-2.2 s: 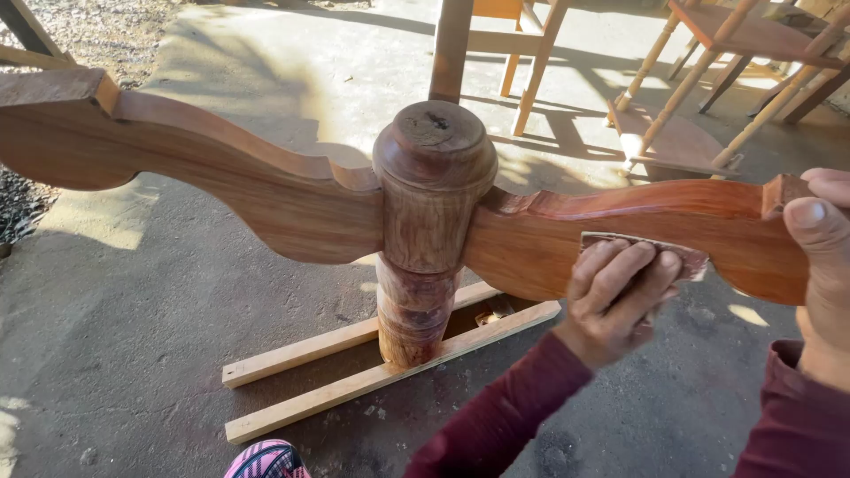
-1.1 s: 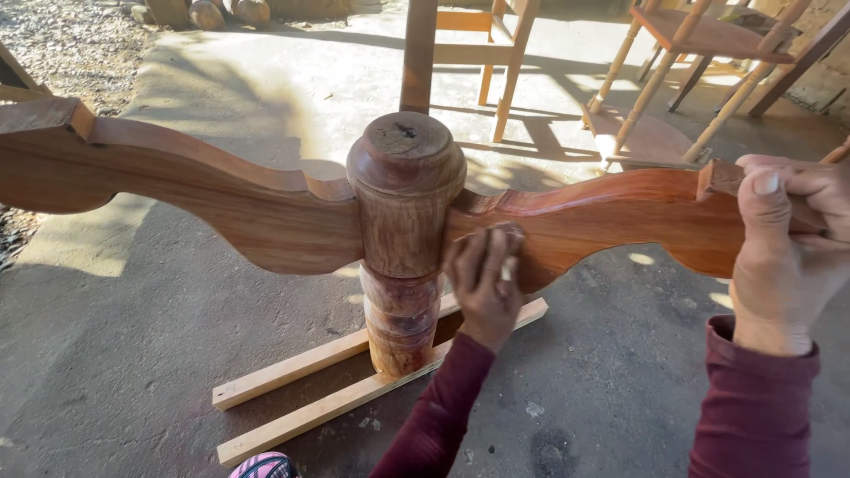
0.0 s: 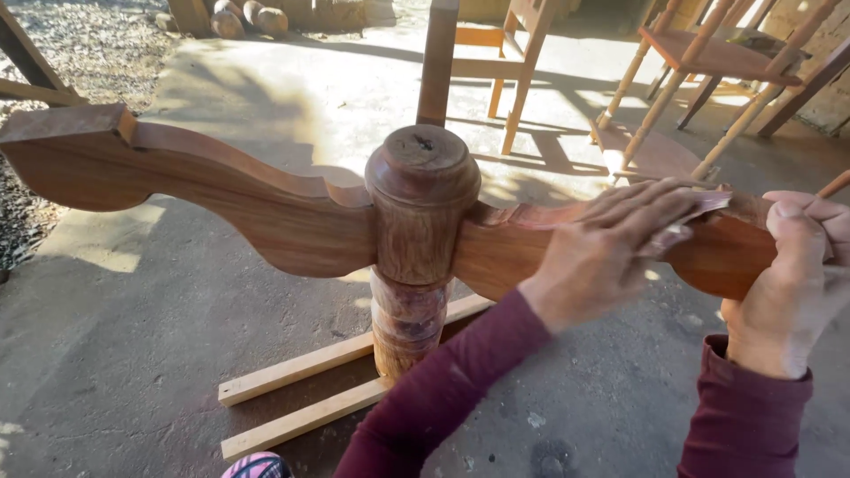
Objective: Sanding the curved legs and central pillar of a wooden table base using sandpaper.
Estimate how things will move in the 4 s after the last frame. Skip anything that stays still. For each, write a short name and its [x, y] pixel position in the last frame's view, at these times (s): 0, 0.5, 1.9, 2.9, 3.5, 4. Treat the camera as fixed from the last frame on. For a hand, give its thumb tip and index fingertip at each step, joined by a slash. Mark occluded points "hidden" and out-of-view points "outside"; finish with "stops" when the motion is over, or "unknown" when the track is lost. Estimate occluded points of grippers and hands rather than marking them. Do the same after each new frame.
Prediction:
folded piece of sandpaper: [691, 210] [571, 213] [647, 208] [590, 223] [606, 216] [622, 215]
three-legged wooden table base: [418, 228] [421, 231] [411, 239] [413, 229] [413, 238] [400, 236]
left hand: [653, 241]/[680, 191] [579, 232]/[595, 211] [682, 260]/[665, 210] [616, 257]/[610, 212] [629, 243]/[625, 204] [655, 244]/[646, 194]
right hand: [788, 221]/[787, 221] [777, 228]/[764, 220] [749, 232]/[731, 222] [786, 224]/[762, 214] [765, 228]/[746, 220] [765, 239]/[750, 246]

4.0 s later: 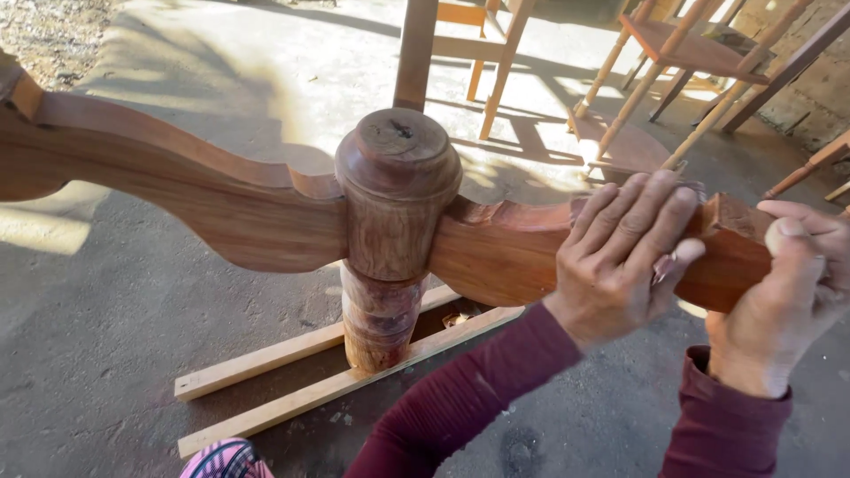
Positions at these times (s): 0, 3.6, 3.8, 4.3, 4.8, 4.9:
folded piece of sandpaper: [644, 210] [526, 163] [532, 135] [524, 130] [521, 133] [517, 135]
three-legged wooden table base: [393, 219] hidden [446, 88] [447, 65] [442, 80] [444, 71]
left hand: [678, 243]/[675, 188] [518, 199]/[519, 140] [541, 149]/[527, 124] [528, 149]/[517, 108] [542, 138]/[530, 129] [532, 139]/[527, 135]

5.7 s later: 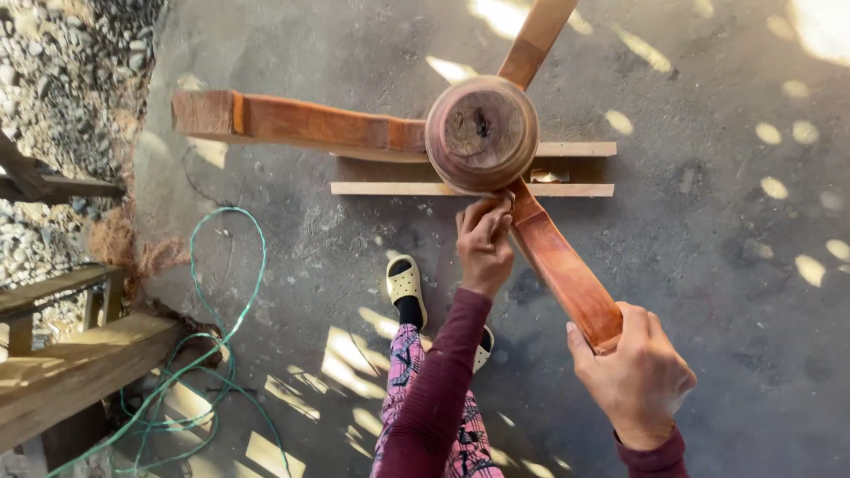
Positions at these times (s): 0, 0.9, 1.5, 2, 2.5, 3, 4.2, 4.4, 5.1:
folded piece of sandpaper: [503, 208] [520, 207] [524, 220] [544, 211] [532, 216] [521, 208] [518, 218] [516, 215] [556, 235]
left hand: [505, 222]/[509, 207] [529, 223]/[535, 205] [528, 228]/[538, 207] [541, 219]/[546, 203] [533, 224]/[542, 208] [517, 233]/[526, 215] [508, 232]/[520, 206] [521, 227]/[527, 213] [570, 258]/[562, 238]
right hand: [576, 327]/[615, 307] [580, 328]/[620, 310] [579, 328]/[617, 311] [577, 329]/[615, 310] [575, 329]/[612, 310] [574, 332]/[613, 313] [568, 326]/[607, 310] [569, 327]/[606, 310] [584, 343]/[623, 294]

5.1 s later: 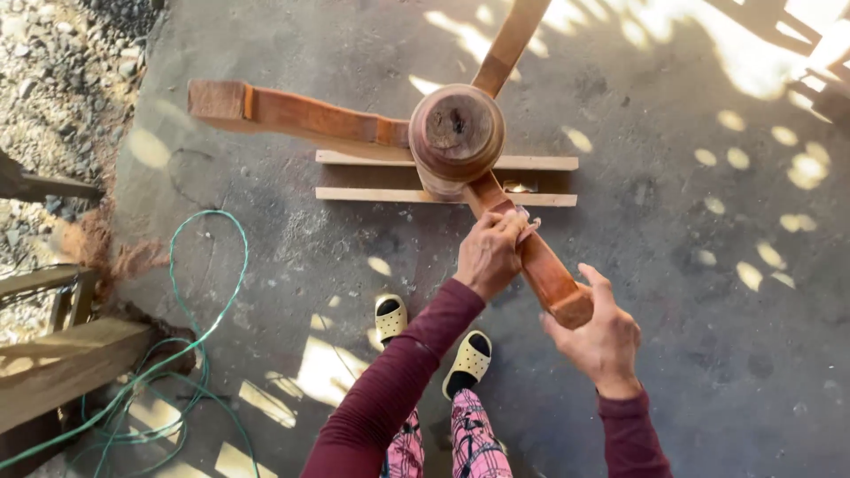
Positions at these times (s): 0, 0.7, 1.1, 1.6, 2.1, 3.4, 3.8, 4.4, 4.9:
folded piece of sandpaper: [522, 220] [511, 210] [519, 231] [522, 221] [521, 252] [513, 255] [527, 275] [496, 236] [488, 236]
three-legged wooden table base: [456, 137] [467, 145] [466, 152] [468, 151] [464, 152] [452, 150] [463, 156] [461, 157] [458, 151]
left hand: [534, 240]/[527, 224] [533, 228]/[530, 212] [535, 245]/[536, 227] [533, 241]/[536, 222] [534, 269]/[545, 249] [521, 270]/[532, 252] [528, 285]/[531, 263] [502, 259]/[500, 236] [493, 249]/[495, 230]
right hand: [545, 317]/[579, 272] [551, 314]/[569, 281] [547, 315]/[565, 286] [550, 316]/[566, 286] [549, 315]/[565, 286] [543, 313]/[560, 282] [549, 318]/[568, 285] stops

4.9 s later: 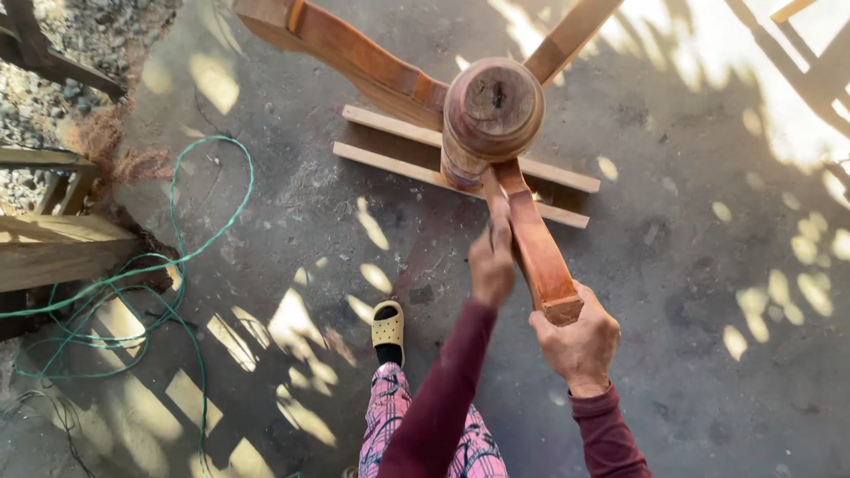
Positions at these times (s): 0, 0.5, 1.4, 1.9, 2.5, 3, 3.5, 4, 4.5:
folded piece of sandpaper: [498, 212] [498, 208] [497, 177] [484, 191] [497, 183] [491, 191] [488, 193] [491, 184] [489, 198]
left hand: [501, 226]/[507, 210] [509, 210]/[503, 182] [504, 195]/[506, 183] [495, 191]/[501, 180] [500, 193]/[507, 183] [493, 198]/[506, 186] [496, 203]/[510, 193] [490, 199]/[505, 190] [493, 212]/[502, 192]

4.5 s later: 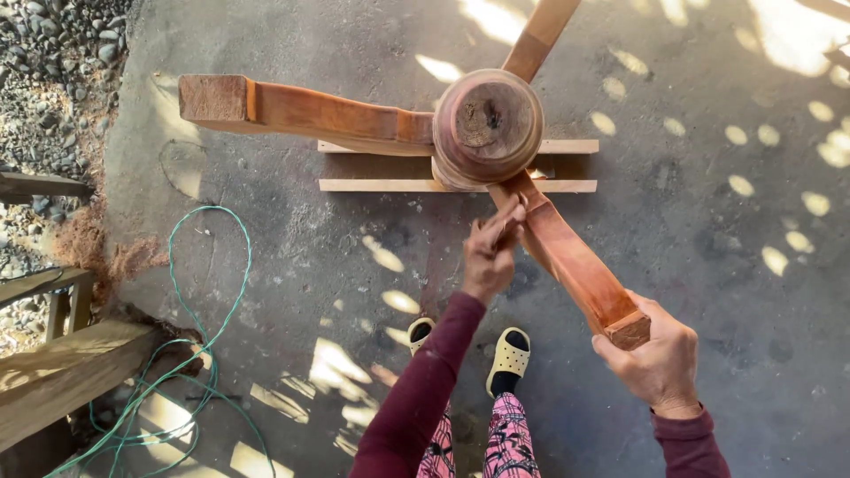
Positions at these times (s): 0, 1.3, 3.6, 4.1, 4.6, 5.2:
folded piece of sandpaper: [509, 219] [591, 312] [558, 211] [673, 269] [561, 172] [466, 102]
three-legged wooden table base: [486, 129] [492, 134] [501, 126] [511, 128] [511, 128] [501, 132]
left hand: [517, 232]/[521, 211] [588, 317]/[601, 310] [568, 214]/[565, 205] [652, 252]/[660, 250] [586, 171]/[571, 148] [494, 82]/[468, 97]
right hand: [601, 336]/[624, 289] [599, 330]/[621, 286] outside [700, 353]/[682, 309] [731, 266]/[725, 226] [548, 218]/[559, 193]

